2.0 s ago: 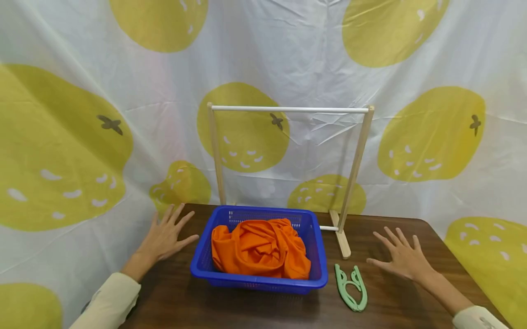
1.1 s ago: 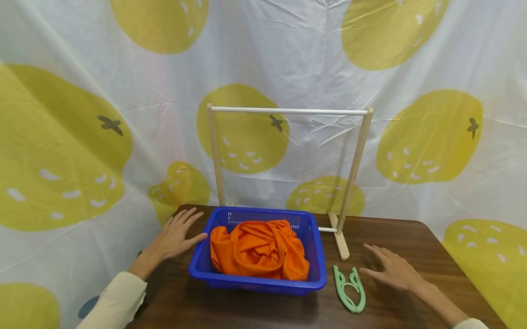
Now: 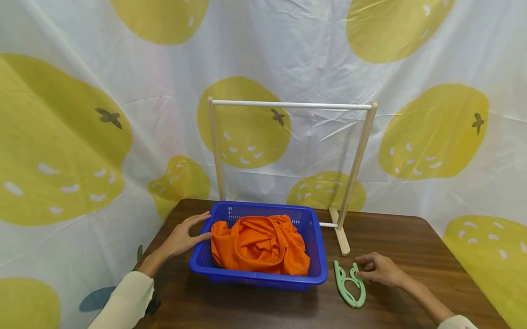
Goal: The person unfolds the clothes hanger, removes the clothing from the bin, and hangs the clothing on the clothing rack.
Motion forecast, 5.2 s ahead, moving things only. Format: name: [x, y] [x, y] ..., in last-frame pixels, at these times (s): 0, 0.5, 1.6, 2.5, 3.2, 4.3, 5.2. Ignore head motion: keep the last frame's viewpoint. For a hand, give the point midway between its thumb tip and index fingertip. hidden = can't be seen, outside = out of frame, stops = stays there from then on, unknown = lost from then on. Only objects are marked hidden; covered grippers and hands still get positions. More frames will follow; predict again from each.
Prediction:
green folding clothes hanger: [351, 285] [350, 285] [354, 284] [354, 256] [338, 223] [294, 216] [271, 223]
left hand: [218, 221] [218, 221] [217, 221] [217, 221] [220, 218] [249, 206] [265, 204]
right hand: [352, 261] [352, 263] [356, 258] [360, 233] [349, 204] [305, 195] [282, 201]

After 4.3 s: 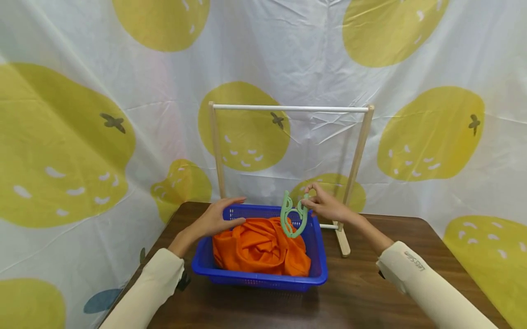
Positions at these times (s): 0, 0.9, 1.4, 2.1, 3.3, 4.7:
green folding clothes hanger: [294, 217] [272, 224] [270, 227] [270, 229] [274, 224] [272, 220]
left hand: [250, 208] [266, 205] [265, 207] [254, 210] [241, 220] [248, 217]
right hand: [304, 196] [282, 202] [280, 203] [287, 198] [299, 189] [300, 192]

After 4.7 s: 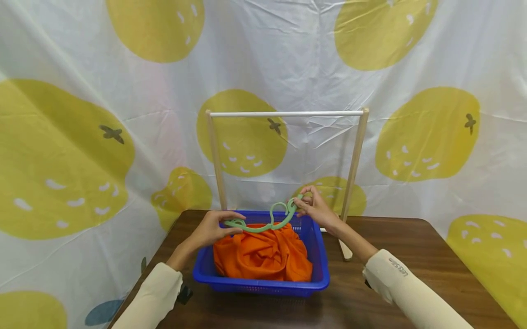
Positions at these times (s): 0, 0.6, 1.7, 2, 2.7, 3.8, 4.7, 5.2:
green folding clothes hanger: [272, 225] [266, 218] [266, 213] [266, 212] [272, 215] [272, 223] stops
right hand: [299, 195] [296, 206] [294, 223] [293, 224] [276, 213] [275, 219] stops

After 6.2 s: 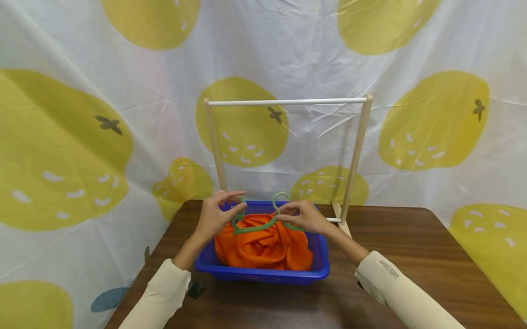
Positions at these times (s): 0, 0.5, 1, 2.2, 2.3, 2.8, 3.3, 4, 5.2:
green folding clothes hanger: [276, 217] [279, 214] [279, 212] [272, 211] [272, 211] [269, 208] [264, 210] [258, 213] [253, 210]
left hand: [250, 198] [226, 206] [216, 221] [237, 222] [239, 223] [235, 220] [245, 217] [260, 213] [256, 211]

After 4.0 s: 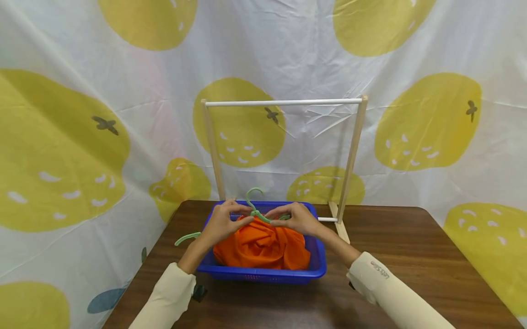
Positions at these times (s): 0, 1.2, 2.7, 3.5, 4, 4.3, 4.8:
green folding clothes hanger: [255, 213] [251, 210] [252, 214] [245, 214] stops
left hand: [257, 213] [253, 211] [254, 214] [248, 213] stops
right hand: [271, 218] [280, 211] [280, 198] [302, 197] [309, 204] [310, 208] [302, 213]

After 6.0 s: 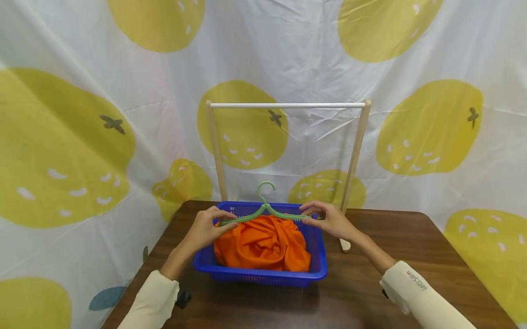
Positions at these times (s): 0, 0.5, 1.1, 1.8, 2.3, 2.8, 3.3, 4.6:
green folding clothes hanger: [266, 206] [274, 209] [280, 209] [315, 210] [314, 214] [304, 209] [295, 210] [281, 206]
left hand: [242, 220] [249, 221] [249, 220] [239, 225] [239, 226] [243, 218] [249, 215] [249, 210]
right hand: [301, 213] [283, 209] [281, 206] [315, 205] [314, 212] [306, 206] [297, 207] [283, 204]

